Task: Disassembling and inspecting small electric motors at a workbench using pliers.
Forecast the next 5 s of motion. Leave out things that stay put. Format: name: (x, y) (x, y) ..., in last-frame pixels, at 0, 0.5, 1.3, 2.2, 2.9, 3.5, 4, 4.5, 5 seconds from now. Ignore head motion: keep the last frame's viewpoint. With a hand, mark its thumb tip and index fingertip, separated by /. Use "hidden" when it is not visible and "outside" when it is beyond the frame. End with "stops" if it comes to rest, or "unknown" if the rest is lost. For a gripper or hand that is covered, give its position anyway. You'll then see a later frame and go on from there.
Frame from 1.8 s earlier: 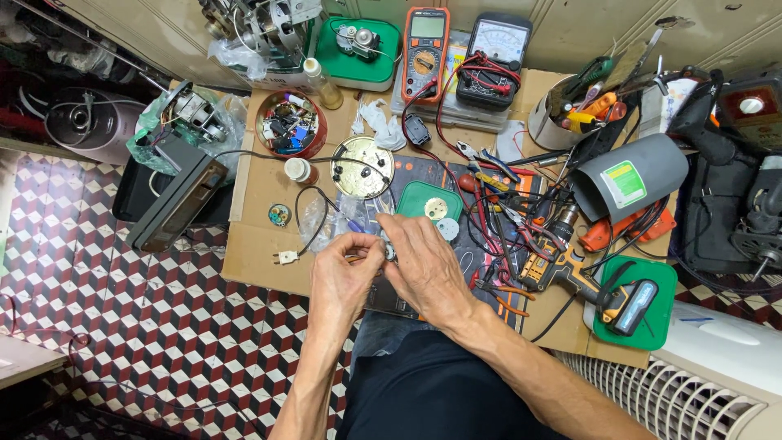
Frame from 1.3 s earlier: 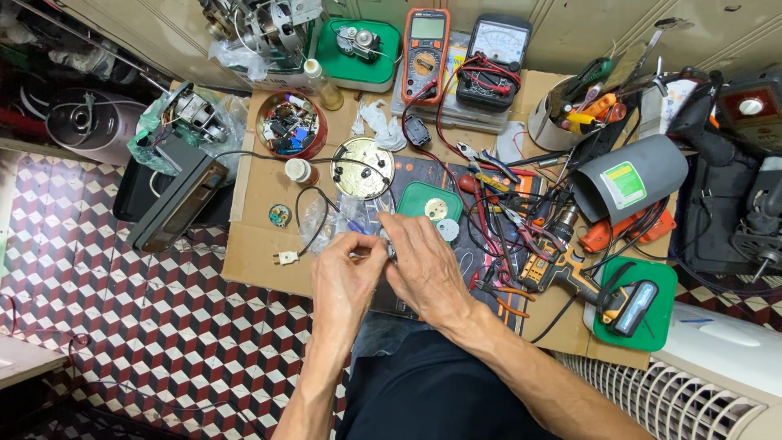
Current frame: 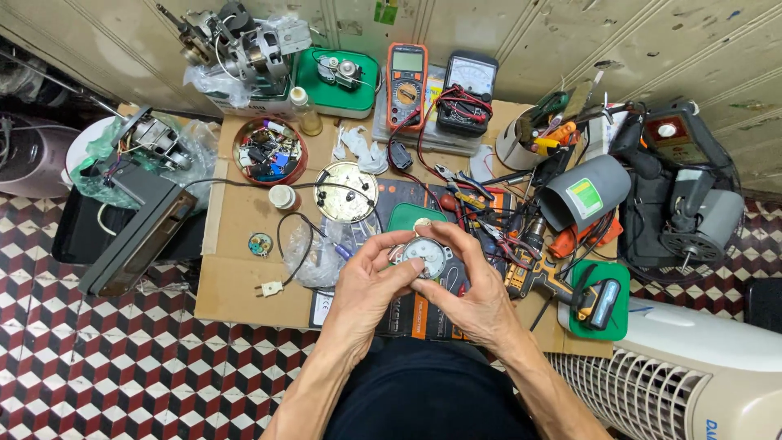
small round silver gear motor: (423, 258) (414, 256) (445, 243) (438, 246) (441, 245) (446, 247) (447, 248) (439, 252) (432, 257)
left hand: (417, 264)/(412, 236) (407, 259)/(403, 234) (416, 255)/(428, 223) (414, 267)/(423, 226) (415, 262)/(425, 224) (425, 267)/(431, 226) (424, 268)/(431, 227) stops
right hand: (416, 287)/(437, 223) (405, 284)/(429, 220) (438, 272)/(459, 220) (430, 278)/(449, 249) (433, 276)/(450, 247) (440, 276)/(462, 248) (441, 278)/(463, 250) (431, 281)/(456, 251) (419, 285)/(456, 250)

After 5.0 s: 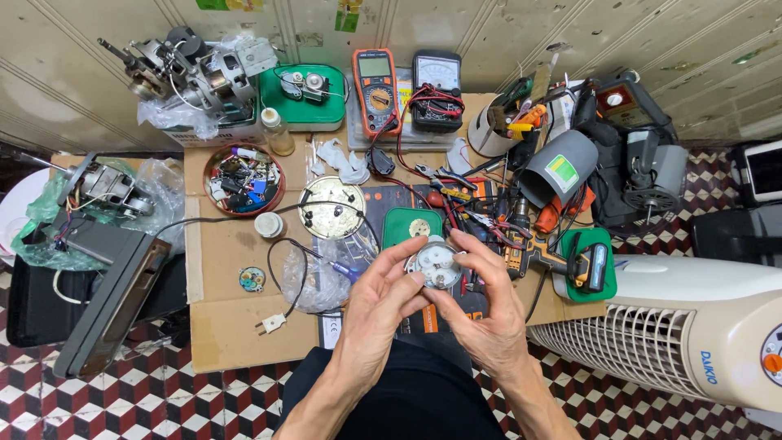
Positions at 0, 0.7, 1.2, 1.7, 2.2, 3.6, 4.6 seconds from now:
small round silver gear motor: (436, 265) (423, 278) (422, 279) (427, 277) (431, 276) (435, 279) (420, 273)
left hand: (417, 275)/(424, 241) (410, 273)/(414, 258) (411, 276)/(412, 256) (404, 279)/(413, 254) (412, 285)/(416, 254) (414, 285)/(420, 258) (396, 280)/(400, 245)
right hand: (428, 294)/(460, 254) (415, 306)/(452, 253) (414, 306)/(451, 255) (421, 303)/(455, 256) (428, 302)/(448, 271) (429, 307)/(453, 272) (428, 300)/(434, 281)

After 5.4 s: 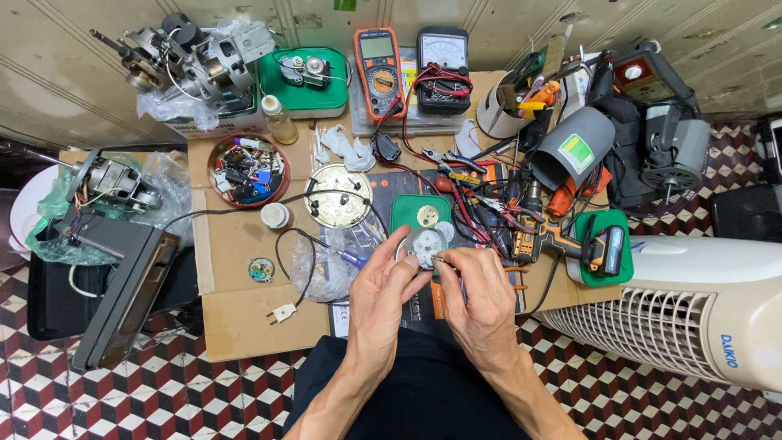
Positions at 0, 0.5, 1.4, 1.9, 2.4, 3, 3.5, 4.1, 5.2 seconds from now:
left hand: (409, 259)/(405, 229) (410, 257)/(409, 229) (412, 261)/(420, 237) (405, 259)/(420, 233) (405, 255)/(421, 231) (407, 261)/(422, 235) (406, 262)/(420, 236) (409, 262)/(424, 236) (404, 257)/(428, 235)
right hand: (440, 266)/(446, 255) (441, 264)/(446, 253) (449, 288)/(441, 265) (441, 277)/(444, 260) (438, 276)/(443, 262) (440, 281)/(446, 269) (442, 276)/(445, 266) (443, 277)/(448, 267) (439, 283)/(464, 255)

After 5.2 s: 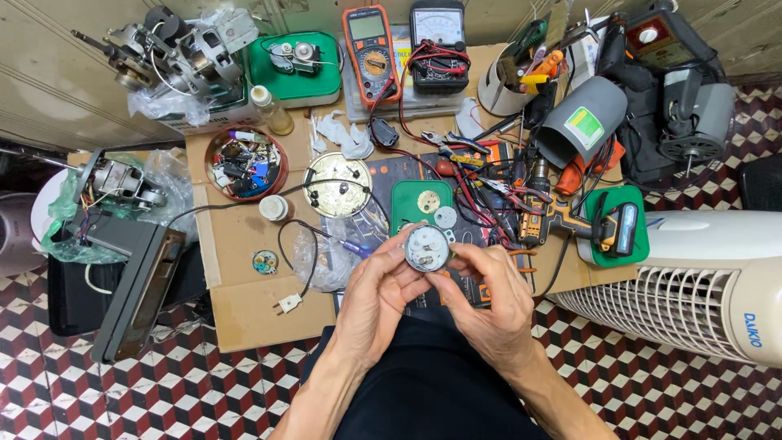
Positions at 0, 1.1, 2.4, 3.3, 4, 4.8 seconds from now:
left hand: (395, 248)/(422, 224) (397, 249)/(424, 226) (410, 257)/(423, 233) (413, 263)/(421, 231) (421, 266)/(419, 234) (420, 269)/(418, 233)
right hand: (433, 274)/(456, 245) (429, 278)/(460, 247) (448, 274)/(468, 243) (446, 281)/(469, 246) stops

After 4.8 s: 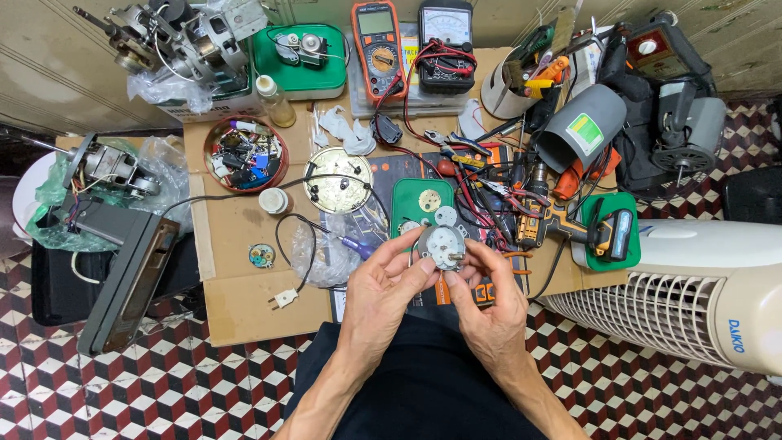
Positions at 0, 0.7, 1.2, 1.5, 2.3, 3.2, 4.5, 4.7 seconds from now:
small round silver gear motor: (444, 247) (426, 258) (420, 260) (418, 256) (359, 256) (378, 239) (413, 215) (417, 213)
round pale gray cover plate with holes: (446, 216) (446, 216) (446, 216) (446, 216) (446, 216) (459, 208) (514, 225) (508, 231)
left hand: (427, 264)/(425, 229) (406, 254)/(425, 231) (406, 255)/(423, 234) (404, 253)/(418, 234) (350, 257)/(355, 240) (371, 238)/(372, 223) (383, 208)/(405, 197) (387, 208)/(409, 193)
right hand: (450, 276)/(472, 242) (433, 282)/(455, 257) (425, 283)/(446, 260) (424, 280)/(443, 257) (466, 216)/(464, 218) (470, 212)/(467, 212) (518, 248)/(535, 236) (514, 252)/(530, 244)

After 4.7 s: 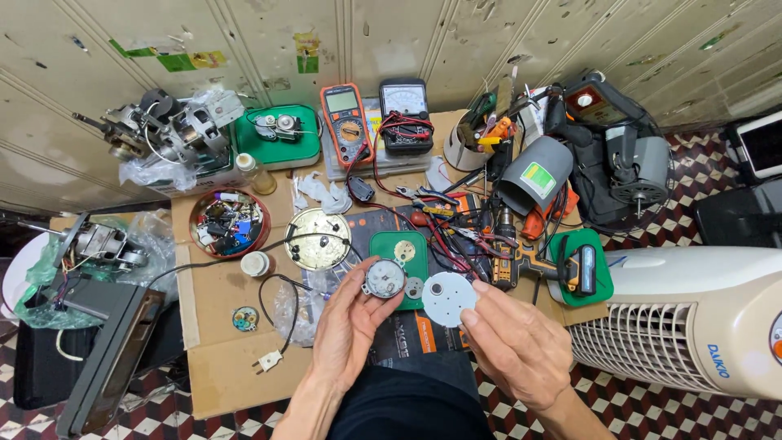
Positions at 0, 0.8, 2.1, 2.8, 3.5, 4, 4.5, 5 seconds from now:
small round silver gear motor: (384, 279) (384, 280) (396, 301) (397, 308) (399, 311) (402, 315) (404, 318) (400, 309)
round pale gray cover plate with holes: (448, 298) (437, 291) (418, 279) (408, 306) (408, 310) (405, 316) (405, 318) (401, 308)
left hand: (354, 276)/(375, 260) (354, 275)/(377, 257) (366, 281)/(396, 285) (372, 285)/(399, 285) (375, 286)/(403, 286) (380, 288)/(406, 291) (381, 291)/(408, 290) (388, 305)/(398, 280)
right hand: (464, 314)/(468, 309) (452, 308)/(455, 299) (434, 264)/(426, 262) (421, 286)/(413, 286) (419, 295)/(410, 290) (414, 301)/(411, 297) (416, 305)/(410, 295) (405, 331)/(407, 289)

